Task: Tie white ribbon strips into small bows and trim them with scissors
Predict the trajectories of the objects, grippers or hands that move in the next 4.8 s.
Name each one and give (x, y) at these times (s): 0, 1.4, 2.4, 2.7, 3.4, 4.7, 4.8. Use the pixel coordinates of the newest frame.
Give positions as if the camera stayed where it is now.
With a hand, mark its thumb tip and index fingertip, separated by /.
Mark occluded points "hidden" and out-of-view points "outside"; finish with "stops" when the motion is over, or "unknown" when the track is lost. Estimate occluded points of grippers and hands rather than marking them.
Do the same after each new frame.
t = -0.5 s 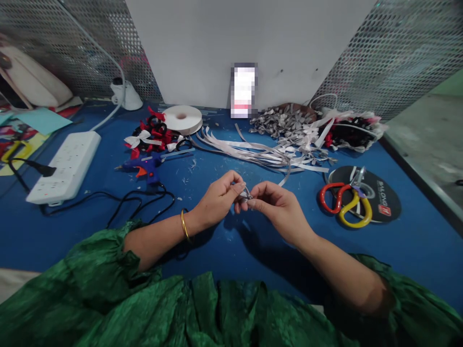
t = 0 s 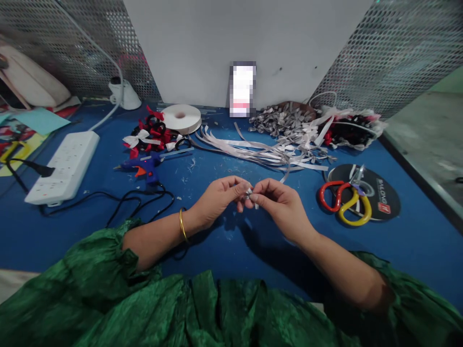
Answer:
left hand: (252, 185)/(251, 192) (251, 186)/(245, 192) (251, 189)/(247, 194) (246, 184)/(244, 190) (248, 186)/(242, 193) (248, 197)/(247, 200) (247, 195)/(245, 199)
right hand: (250, 195)/(254, 196) (252, 196)/(254, 194) (253, 197)/(254, 202) (256, 195)/(258, 203) (253, 207)/(254, 212) (252, 190)/(252, 193) (251, 192)/(250, 195)

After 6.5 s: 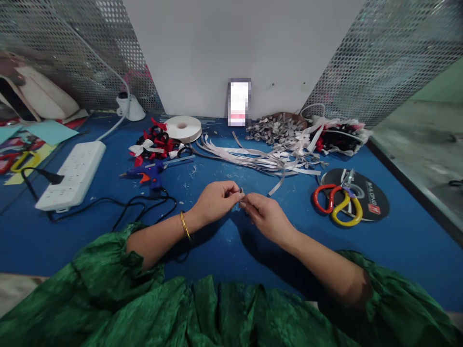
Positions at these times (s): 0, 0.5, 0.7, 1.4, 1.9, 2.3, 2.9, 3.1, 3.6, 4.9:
left hand: (244, 195)/(237, 203) (246, 192)/(236, 198) (246, 194)/(236, 199) (248, 194)/(242, 198) (247, 191)/(240, 199) (243, 182)/(245, 193) (243, 196)/(244, 201) (241, 191)/(245, 188) (244, 202)/(245, 204) (244, 195)/(242, 189)
right hand: (243, 204)/(249, 215) (248, 210)/(243, 213) (244, 209)/(241, 214) (238, 203)/(236, 209) (241, 203)/(243, 217) (244, 202)/(240, 209) (245, 195)/(249, 199) (246, 195)/(246, 195) (247, 197)/(249, 203) (250, 195)/(248, 205)

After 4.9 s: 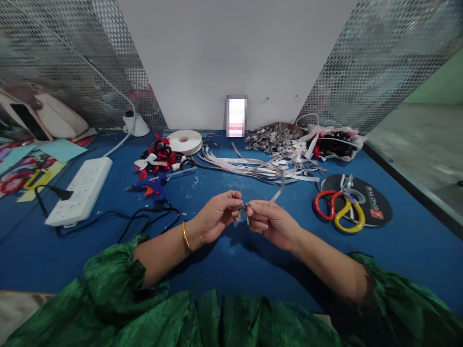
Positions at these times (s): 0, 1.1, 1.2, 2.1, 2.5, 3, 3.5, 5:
small grey-white ribbon bow: (243, 209) (261, 150) (257, 152) (256, 158) (256, 153) (261, 157) (260, 148) (252, 150)
left hand: (245, 204)/(243, 198) (257, 137)/(253, 132) (257, 142)/(252, 135) (259, 148)/(249, 145) (255, 135)/(252, 143) (258, 141)/(260, 140) (249, 130)/(259, 127) (250, 136)/(253, 138)
right hand: (251, 204)/(249, 214) (276, 127)/(291, 160) (267, 134)/(285, 160) (258, 144)/(278, 162) (261, 134)/(275, 159) (267, 143)/(285, 163) (271, 133)/(286, 163) (258, 137)/(270, 161)

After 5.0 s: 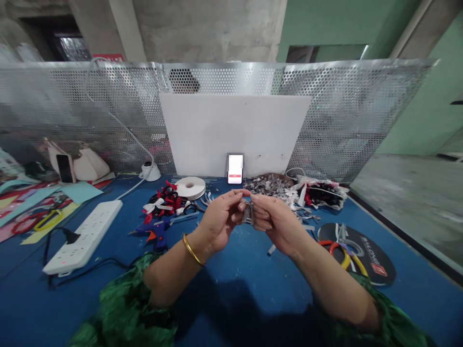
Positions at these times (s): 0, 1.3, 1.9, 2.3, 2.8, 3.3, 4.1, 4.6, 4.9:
small grey-white ribbon bow: (248, 204) (253, 206) (250, 210) (256, 206) (254, 207) (257, 214) (254, 212) (254, 211) (253, 207)
left hand: (246, 194)/(249, 194) (252, 207)/(252, 200) (255, 205)/(246, 202) (255, 204)/(255, 206) (257, 208)/(255, 212) (258, 213)/(249, 219) (254, 212)/(248, 217) (254, 211)/(249, 216) (253, 211)/(252, 214)
right hand: (252, 196)/(263, 214) (256, 195)/(270, 211) (254, 197)/(268, 211) (256, 196)/(275, 212) (255, 197)/(271, 214) (254, 199)/(271, 214) (250, 198)/(266, 214) stops

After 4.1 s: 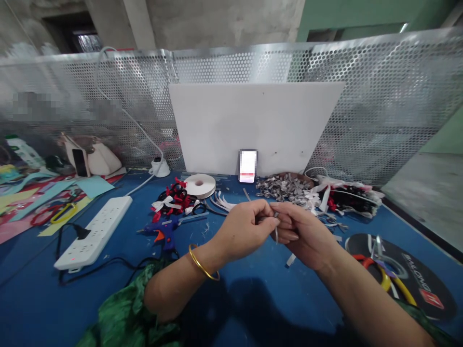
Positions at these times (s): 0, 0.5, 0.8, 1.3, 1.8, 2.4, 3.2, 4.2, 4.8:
left hand: (276, 221)/(269, 226) (275, 220)/(270, 225) (274, 220)/(273, 223) (272, 224)/(270, 229) (272, 227)/(274, 231) (275, 220)/(272, 220) (267, 224)/(268, 227) (273, 209)/(267, 207) (280, 222)/(269, 222)
right hand: (271, 203)/(290, 223) (272, 203)/(290, 222) (272, 204)/(291, 223) (270, 206)/(292, 225) (268, 209)/(289, 226) (272, 205)/(292, 223) (270, 206)/(286, 220) (266, 222)/(274, 220) (268, 227)/(278, 227)

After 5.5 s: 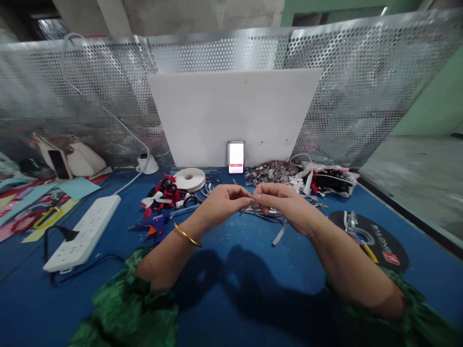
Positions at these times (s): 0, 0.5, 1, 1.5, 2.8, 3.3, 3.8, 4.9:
small grey-white ribbon bow: (252, 200) (253, 204) (251, 207) (251, 209) (251, 200) (249, 199) (250, 200) (249, 189)
left hand: (256, 200)/(253, 203) (252, 206)/(249, 212) (255, 205)/(246, 209) (258, 209)/(251, 211) (255, 191)/(252, 192) (250, 188)/(248, 189) (255, 194)/(251, 191) (244, 179)/(246, 186)
right hand: (252, 198)/(257, 204) (251, 196)/(266, 204) (250, 193)/(263, 204) (247, 195)/(260, 207) (251, 188)/(263, 202) (250, 186)/(259, 199) (251, 186)/(260, 200) (260, 175)/(257, 189)

